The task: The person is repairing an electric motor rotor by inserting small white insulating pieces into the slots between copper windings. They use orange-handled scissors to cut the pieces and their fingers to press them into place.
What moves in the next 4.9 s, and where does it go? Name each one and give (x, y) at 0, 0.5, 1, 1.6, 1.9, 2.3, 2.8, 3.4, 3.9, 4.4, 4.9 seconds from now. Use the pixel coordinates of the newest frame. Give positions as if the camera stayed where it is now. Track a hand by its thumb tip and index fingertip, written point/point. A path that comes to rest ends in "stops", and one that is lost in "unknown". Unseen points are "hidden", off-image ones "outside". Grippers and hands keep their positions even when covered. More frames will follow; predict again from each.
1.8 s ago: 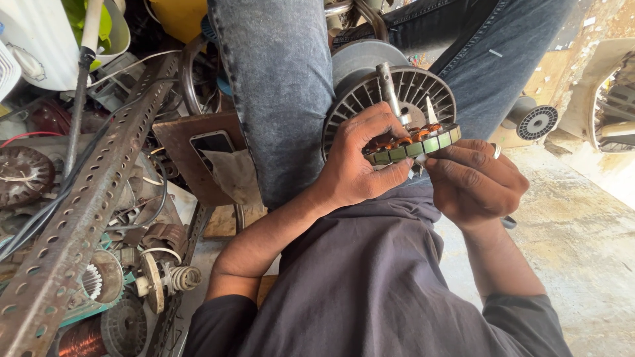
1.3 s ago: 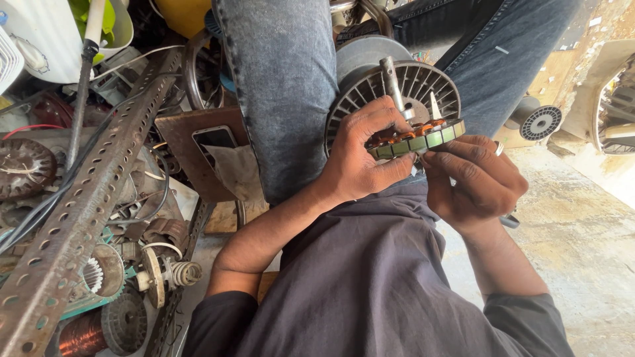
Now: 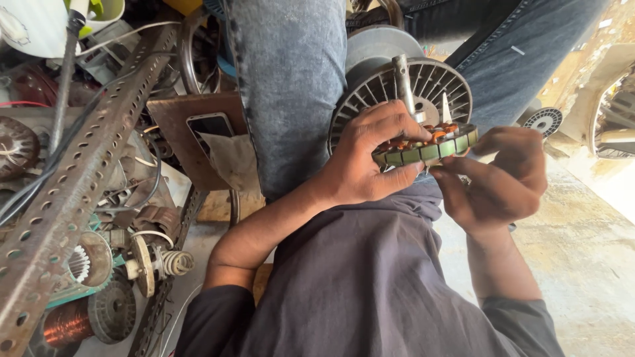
orange-handled scissors: (447, 115) (447, 115) (447, 115) (447, 115) (447, 115) (447, 115) (471, 142) (413, 224) (416, 233) (424, 244) (426, 241)
small white insulating piece: hidden hidden hidden hidden hidden hidden hidden (419, 218) (424, 227) (428, 232) (428, 230)
left hand: (419, 166)/(424, 139) (422, 168)/(422, 136) (419, 157)/(423, 141) (424, 175)/(425, 151) (430, 169)/(427, 146) (406, 192)/(403, 194) (412, 186)/(412, 182) (414, 225)/(422, 214) (417, 235)/(425, 220) (421, 240)/(428, 227) (422, 239)/(425, 227)
right hand: (424, 162)/(452, 157) (432, 149)/(453, 158) (424, 163)/(477, 149) (427, 155)/(434, 139) (432, 150)/(444, 142) (460, 161)/(482, 148) (464, 173)/(485, 144) (406, 262)/(420, 233) (406, 267)/(419, 238) (410, 282)/(421, 247) (419, 268)/(426, 243)

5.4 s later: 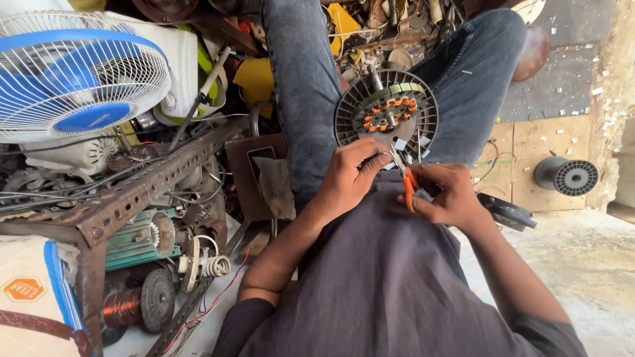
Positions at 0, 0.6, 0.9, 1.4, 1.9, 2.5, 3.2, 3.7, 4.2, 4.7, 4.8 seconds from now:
orange-handled scissors: (406, 175) (411, 180) (416, 180) (429, 167) (429, 127) (424, 128) stops
small white insulating piece: (391, 153) (391, 158) (393, 159) (393, 157) (388, 156) (393, 152) (401, 160) (399, 158) (404, 162) (401, 156) (399, 157)
left hand: (390, 155)/(386, 150) (393, 162)/(392, 166) (395, 163)/(392, 167) (394, 153)/(391, 154) (389, 150)/(384, 150) (392, 156)/(390, 155) (398, 157)/(393, 155) (396, 155)/(394, 157) (400, 160)/(395, 155) stops
right hand: (405, 196)/(407, 171) (413, 203)/(406, 176) (417, 204)/(411, 181) (415, 180)/(423, 160) (418, 138)/(432, 121) (402, 154)/(403, 152) (409, 161)/(407, 157) (401, 171)/(405, 159) (408, 159)/(409, 155) stops

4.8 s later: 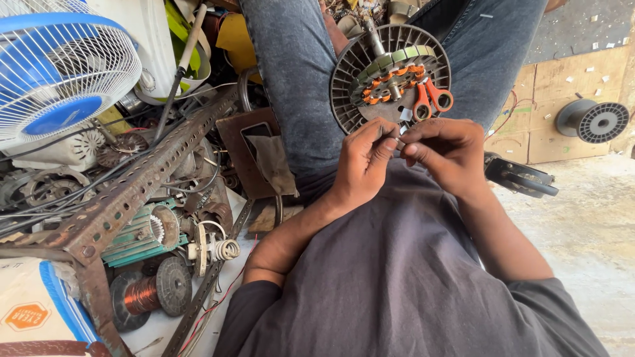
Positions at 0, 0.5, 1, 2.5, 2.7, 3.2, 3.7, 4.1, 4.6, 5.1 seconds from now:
green motor rotor with copper windings and steel shaft: (392, 75) (392, 75) (392, 75) (384, 77) (383, 76) (381, 78) (381, 79) (375, 74) (370, 73) (369, 75)
small white insulating piece: (400, 142) (404, 142) (390, 124) hidden hidden hidden hidden hidden hidden hidden
left hand: (397, 136)/(397, 136) (399, 138)/(397, 137) (382, 121)/(379, 114) (377, 96)/(377, 82) (377, 95)/(378, 82) (373, 94)/(377, 82) (373, 94)/(375, 84) (366, 89)/(369, 75) (372, 80)/(337, 24) (362, 84)/(342, 31)
right hand: (407, 146)/(407, 140) (409, 143)/(410, 138) (396, 134)/(404, 124) (386, 74)/(386, 68) (382, 74)/(383, 68) (385, 75)/(377, 68) (385, 76)/(375, 70) (389, 75)/(375, 69) (385, 74)/(372, 70) (381, 83)/(373, 71)

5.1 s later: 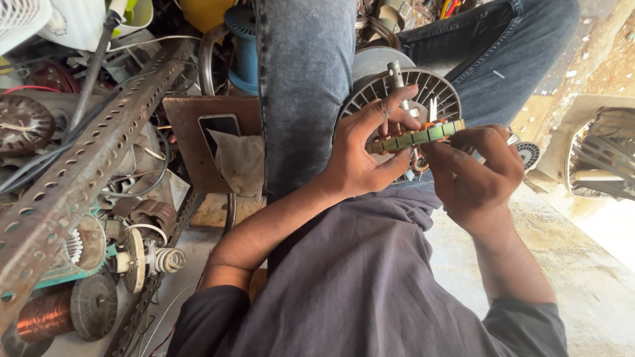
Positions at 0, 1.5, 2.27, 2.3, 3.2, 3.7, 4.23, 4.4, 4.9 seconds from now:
green motor rotor with copper windings and steel shaft: (417, 137) (420, 141) (449, 144) (451, 140) (464, 176) stops
orange-handled scissors: (433, 113) (433, 113) (433, 113) (433, 113) (454, 161) (511, 175) (432, 220) (422, 226) (429, 235)
small white insulating piece: hidden hidden hidden hidden hidden (426, 195) (424, 202) (432, 215) (436, 221)
left hand: (407, 148)/(413, 87) (410, 170)/(411, 129) (457, 155)/(459, 82) (462, 154)/(468, 80) (426, 185)/(432, 173) (425, 191)/(426, 184) (421, 204)/(423, 194) (427, 217)/(431, 207) (429, 223)/(432, 214)
right hand: (427, 150)/(429, 141) (427, 161)/(476, 150) (470, 153)/(491, 137) (467, 155)/(485, 140) (447, 187)/(482, 161) (497, 204)/(503, 171) (419, 247)/(429, 220) (407, 253)/(416, 223) (410, 257)/(418, 233)

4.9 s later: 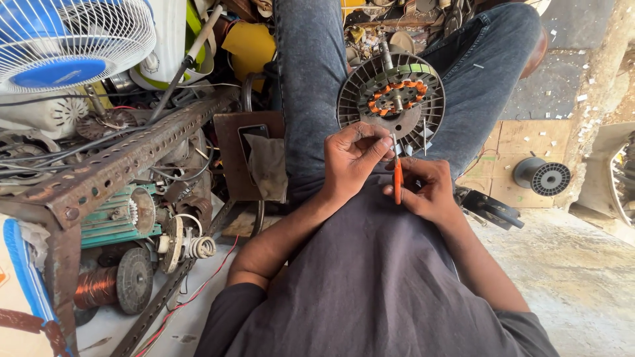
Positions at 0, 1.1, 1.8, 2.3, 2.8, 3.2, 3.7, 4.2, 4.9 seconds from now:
orange-handled scissors: (398, 167) (405, 172) (437, 116) (418, 121) stops
small white insulating piece: (392, 140) (395, 145) (385, 142) (397, 151) (407, 161) (403, 160) stops
left hand: (387, 141)/(388, 135) (394, 143)/(384, 129) (383, 140)/(383, 135) (392, 151)/(383, 138) (403, 160)/(386, 158) (401, 161)/(384, 156) (402, 158)/(396, 148) stops
right hand: (385, 187)/(390, 169) (394, 194)/(399, 173) (433, 129)/(445, 114) (413, 149)/(411, 144) (415, 165)/(411, 158) (409, 162)/(408, 159) (406, 160)/(405, 153) (407, 163)/(407, 155) (405, 158)/(408, 152)

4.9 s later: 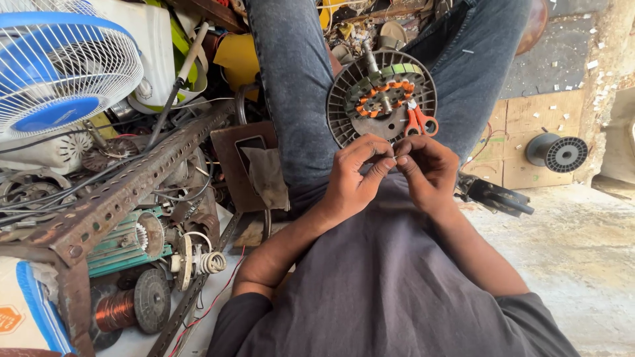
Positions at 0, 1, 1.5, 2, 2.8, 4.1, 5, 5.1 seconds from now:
green motor rotor with copper windings and steel shaft: (383, 90) (382, 103) (383, 105) (385, 106) (382, 104) (376, 92) stops
left hand: (395, 158)/(391, 154) (381, 122)/(380, 114) (385, 124)/(382, 113) (385, 126)/(384, 117) (381, 126)/(385, 114) (377, 109)/(369, 69) (382, 102)/(356, 66) (383, 104)/(349, 64)
right hand: (398, 158)/(401, 151) (403, 98)/(408, 101) (398, 106)/(403, 106) (394, 104)/(400, 105) (386, 104)/(387, 96) (386, 108)/(411, 105) (391, 105)/(426, 98) (391, 107)/(425, 101)

